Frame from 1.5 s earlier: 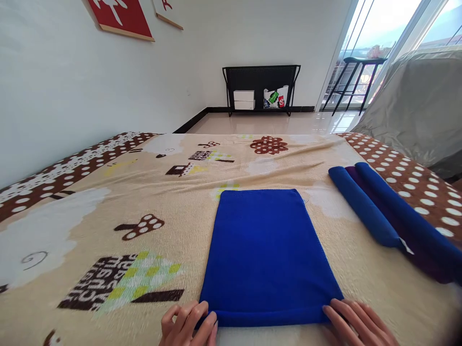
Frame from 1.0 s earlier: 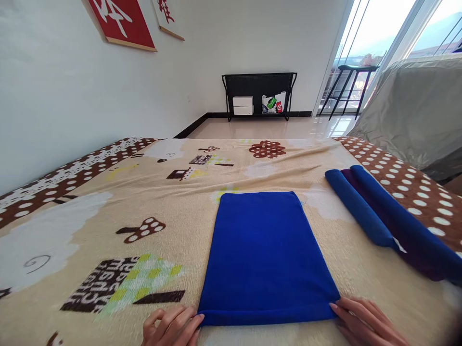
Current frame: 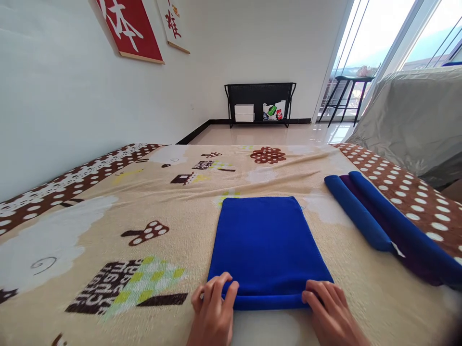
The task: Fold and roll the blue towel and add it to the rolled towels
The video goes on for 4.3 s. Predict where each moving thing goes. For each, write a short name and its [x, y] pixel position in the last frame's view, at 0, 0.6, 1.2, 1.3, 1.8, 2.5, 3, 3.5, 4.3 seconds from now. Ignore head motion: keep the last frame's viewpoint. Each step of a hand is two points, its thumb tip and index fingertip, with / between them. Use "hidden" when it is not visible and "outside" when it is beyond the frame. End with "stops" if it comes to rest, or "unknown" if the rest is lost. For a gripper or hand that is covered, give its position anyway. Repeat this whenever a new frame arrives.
left hand: [221, 303]/[238, 287] [255, 309]/[261, 298] [226, 308]/[228, 303] [221, 309]/[220, 307] [197, 320]/[203, 311] [199, 304]/[205, 300] [249, 312]/[265, 296] [237, 307]/[241, 276] [215, 293]/[226, 270]
right hand: [322, 303]/[305, 298] [294, 302]/[294, 301] [321, 298]/[317, 293] [324, 298]/[322, 293] [335, 302]/[342, 304] [334, 290]/[334, 289] [303, 313]/[283, 295] [310, 307]/[305, 270] [326, 293]/[318, 265]

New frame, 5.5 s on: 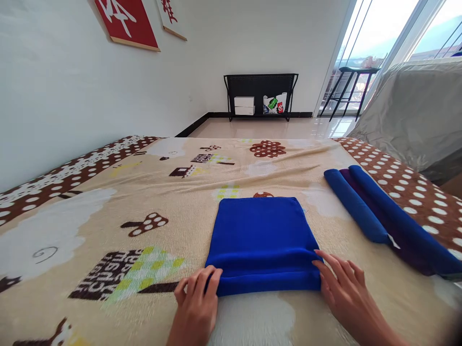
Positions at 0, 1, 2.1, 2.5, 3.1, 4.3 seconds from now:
left hand: [212, 290]/[227, 274] [242, 276]/[244, 249] [206, 279]/[219, 274] [237, 288]/[251, 268] [239, 286]/[255, 258] [205, 293]/[222, 280]
right hand: [324, 281]/[311, 271] [289, 273]/[285, 244] [323, 272]/[312, 270] [296, 281]/[277, 265] [280, 278]/[269, 259] [323, 283]/[309, 268]

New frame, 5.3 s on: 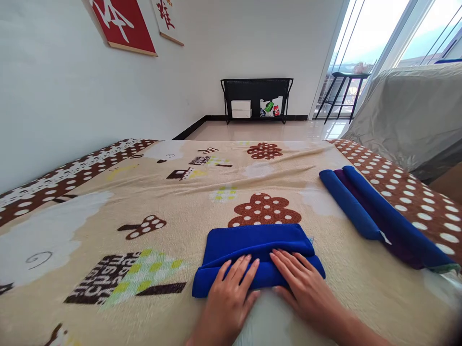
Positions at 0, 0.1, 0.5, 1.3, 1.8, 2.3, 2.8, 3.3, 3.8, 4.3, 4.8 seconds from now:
blue towel: [258, 258] [258, 257] [259, 259] [260, 261] [259, 258] [259, 258] [259, 259] [259, 258] [258, 257] [259, 255] [260, 269]
left hand: [254, 291]/[258, 264] [239, 286]/[241, 260] [208, 267]/[212, 247] [214, 231]/[217, 232] [212, 226]/[213, 226] [212, 224]/[214, 223] [214, 224]/[216, 221] [233, 249]/[242, 227] [203, 259]/[214, 246] [202, 284]/[218, 272] [198, 296]/[220, 272]
right hand: [279, 286]/[272, 258] [290, 281]/[286, 251] [307, 255]/[301, 240] [295, 226]/[295, 226] [297, 217]/[296, 220] [295, 217]/[295, 219] [295, 217]/[292, 217] [284, 244]/[272, 231] [311, 248]/[299, 238] [317, 279]/[306, 264] [323, 279]/[306, 266]

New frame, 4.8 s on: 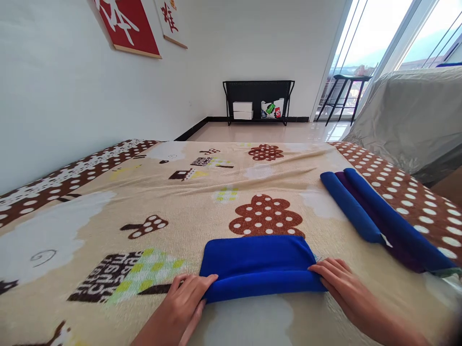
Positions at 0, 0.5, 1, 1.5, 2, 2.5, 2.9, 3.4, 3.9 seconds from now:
blue towel: [261, 269] [258, 262] [257, 260] [258, 261] [262, 262] [258, 250] [258, 249] [280, 245] hidden
left hand: [199, 295]/[221, 271] [236, 287]/[247, 263] [248, 277]/[249, 249] [204, 284]/[220, 266] [207, 270]/[221, 253] [233, 263]/[246, 246] [210, 261]/[222, 243] [225, 275]/[237, 257] unknown
right hand: [324, 280]/[306, 267] [295, 288]/[284, 259] [277, 281]/[270, 251] [315, 280]/[305, 256] [315, 259]/[304, 249] [285, 260]/[275, 239] [305, 257]/[295, 237] [333, 233]/[325, 219] unknown

